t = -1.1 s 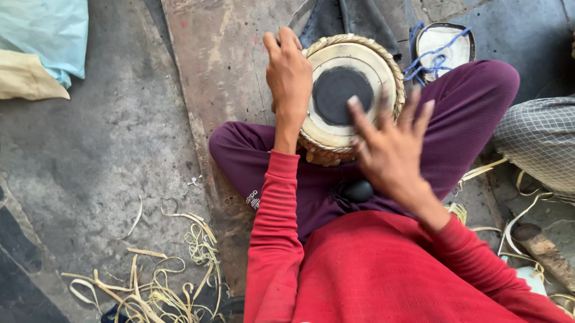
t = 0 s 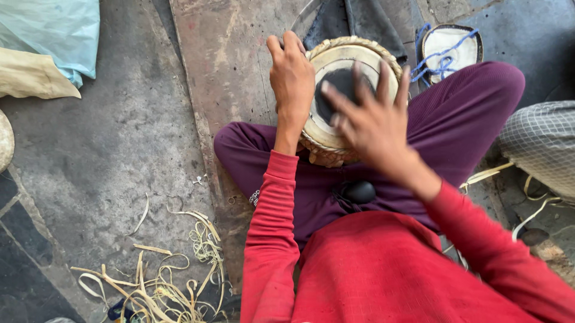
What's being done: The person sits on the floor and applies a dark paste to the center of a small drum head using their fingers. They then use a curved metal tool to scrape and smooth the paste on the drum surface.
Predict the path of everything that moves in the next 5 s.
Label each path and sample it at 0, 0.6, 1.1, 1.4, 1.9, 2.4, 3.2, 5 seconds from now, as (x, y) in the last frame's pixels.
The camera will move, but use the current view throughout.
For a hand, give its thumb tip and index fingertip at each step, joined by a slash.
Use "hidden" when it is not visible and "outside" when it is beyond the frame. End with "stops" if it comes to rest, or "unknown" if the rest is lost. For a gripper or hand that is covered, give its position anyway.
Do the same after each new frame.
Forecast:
curved metal scraper blade: (299, 17) (433, 56) (455, 106) (451, 116) (460, 128) (460, 120) (473, 127) (419, 25)
left hand: (297, 49)/(295, 48) (350, 141)/(353, 141) (377, 156)/(361, 146) (362, 145)/(363, 148) (368, 151)/(373, 154) (374, 151)/(376, 154) (385, 150)/(385, 153) (386, 20)/(374, 5)
right hand: (341, 126)/(335, 95) (408, 126)/(395, 78) (422, 132)/(390, 108) (408, 148)/(381, 129) (413, 153)/(400, 144) (430, 152)/(403, 148) (438, 158)/(398, 155) (470, 10)/(466, 18)

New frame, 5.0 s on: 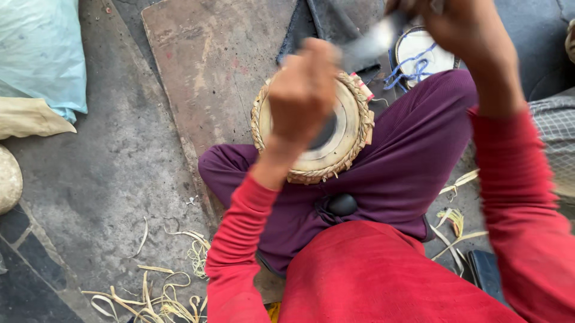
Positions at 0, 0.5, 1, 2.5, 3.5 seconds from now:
small tabla drum with black center: (312, 124) (312, 124) (245, 124) (278, 124) (315, 121)
curved metal scraper blade: (368, 45) (224, 94) hidden (229, 104) (229, 104)
left hand: (328, 49)/(313, 37) (212, 96)/(219, 101) (230, 166)/(177, 156) (288, 60)/(250, 15) (252, 104)/(266, 76)
right hand: (426, 18)/(424, 27) (379, 60)/(373, 48) (275, 76)/(277, 71) (342, 76)/(334, 73) (384, 82)/(370, 79)

